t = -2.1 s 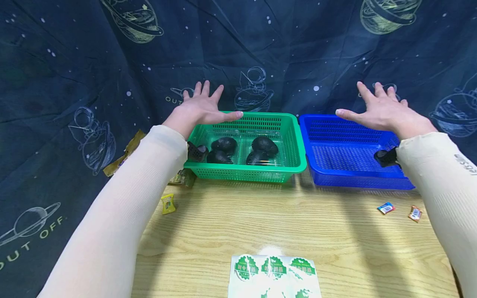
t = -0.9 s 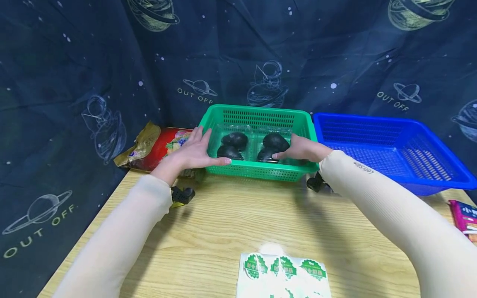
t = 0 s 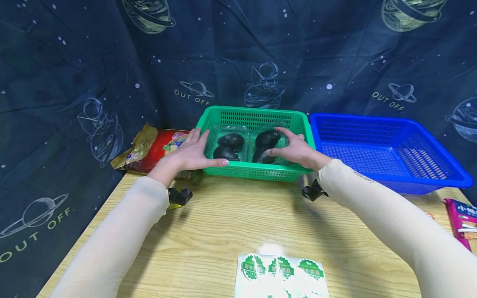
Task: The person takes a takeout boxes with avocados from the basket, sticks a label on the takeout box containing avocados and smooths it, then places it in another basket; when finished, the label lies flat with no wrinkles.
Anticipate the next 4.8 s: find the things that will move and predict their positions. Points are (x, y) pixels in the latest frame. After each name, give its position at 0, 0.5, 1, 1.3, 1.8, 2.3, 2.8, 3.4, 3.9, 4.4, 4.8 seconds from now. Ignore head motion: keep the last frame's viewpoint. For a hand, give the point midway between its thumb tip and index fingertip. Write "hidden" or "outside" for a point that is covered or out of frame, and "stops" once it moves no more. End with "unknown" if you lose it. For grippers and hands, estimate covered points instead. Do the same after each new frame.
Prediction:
clear takeout box with two avocados: (270, 144) (278, 129) (299, 196) (304, 217) (297, 214) stops
right hand: (264, 140) (277, 120) (317, 181) (318, 211) (308, 210) (307, 211) (319, 195) (308, 195) (317, 207) (312, 203) (313, 204)

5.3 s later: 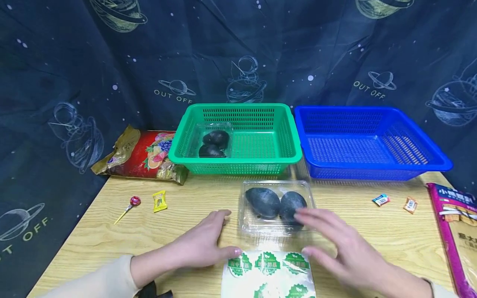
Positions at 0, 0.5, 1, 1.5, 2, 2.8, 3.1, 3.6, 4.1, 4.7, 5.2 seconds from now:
round green and white label: (239, 264) (239, 264) (251, 259) (254, 259) (255, 262) (285, 194) (279, 200) stops
white sheet of green stickers: (268, 277) (265, 278) (271, 276) (268, 279) (276, 283) (288, 276) stops
left hand: (231, 226) (233, 252) (244, 255) (248, 259) (248, 262) (247, 260) (243, 256) (241, 254) (234, 241) (255, 203) unknown
right hand: (289, 230) (271, 277) (277, 274) (257, 261) (248, 255) (271, 191) (266, 192) (266, 192) (266, 194) (266, 195) (272, 199)

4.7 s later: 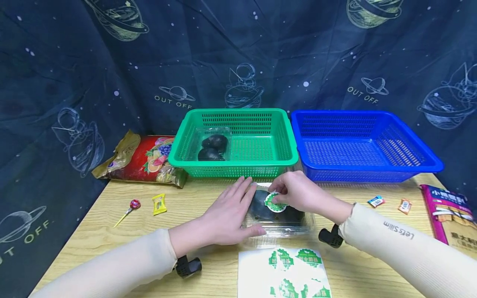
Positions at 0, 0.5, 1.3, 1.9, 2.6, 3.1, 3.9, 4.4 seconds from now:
right hand: (264, 196) (269, 200) (253, 219) (261, 213) (277, 222) (261, 225) (260, 216) (269, 215)

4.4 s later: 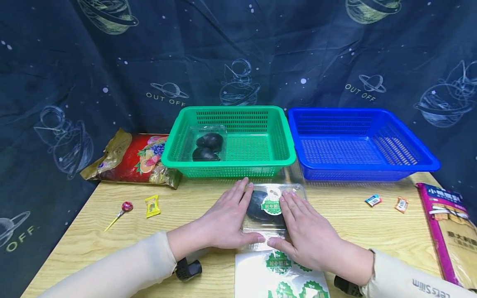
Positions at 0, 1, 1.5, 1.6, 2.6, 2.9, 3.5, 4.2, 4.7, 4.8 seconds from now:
right hand: (267, 217) (244, 221) (253, 217) (259, 216) (263, 225) (274, 227) (255, 222) (263, 213) (274, 223) (274, 227)

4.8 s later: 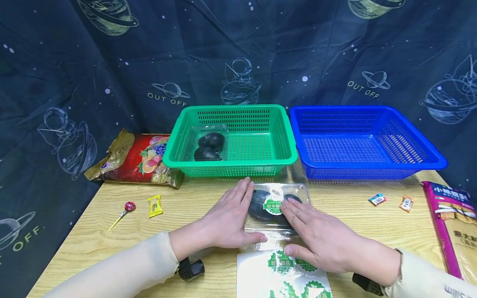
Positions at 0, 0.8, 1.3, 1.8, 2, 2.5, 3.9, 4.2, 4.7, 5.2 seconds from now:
clear takeout box with two avocados: (277, 210) (277, 210) (277, 210) (277, 210) (277, 211) (275, 210) (285, 210) (286, 210) (285, 210) (290, 210)
round green and white label: (274, 204) (274, 204) (274, 204) (274, 204) (276, 207) (279, 209) (287, 205) (287, 205) (284, 203) (288, 205)
right hand: (275, 226) (244, 221) (259, 223) (276, 224) (280, 220) (287, 211) (301, 199) (301, 194) stops

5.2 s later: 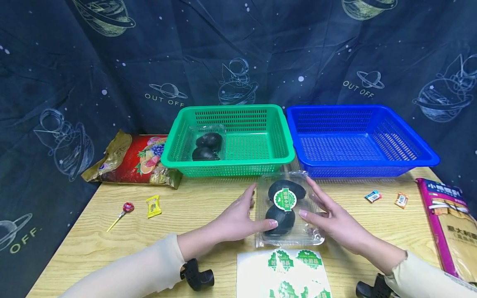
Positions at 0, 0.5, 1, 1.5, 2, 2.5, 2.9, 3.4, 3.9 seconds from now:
clear takeout box with two avocados: (288, 208) (304, 211) (311, 208) (366, 160) (335, 134) (326, 142) (325, 144) (321, 145) (320, 145)
round green and white label: (285, 199) (299, 203) (306, 197) (358, 144) (329, 123) (319, 138) stops
left hand: (260, 198) (288, 153) (293, 151) (293, 154) stops
right hand: (297, 193) (311, 196) (321, 191) (374, 140) (337, 115) (326, 130) (328, 136) (325, 142) (327, 145)

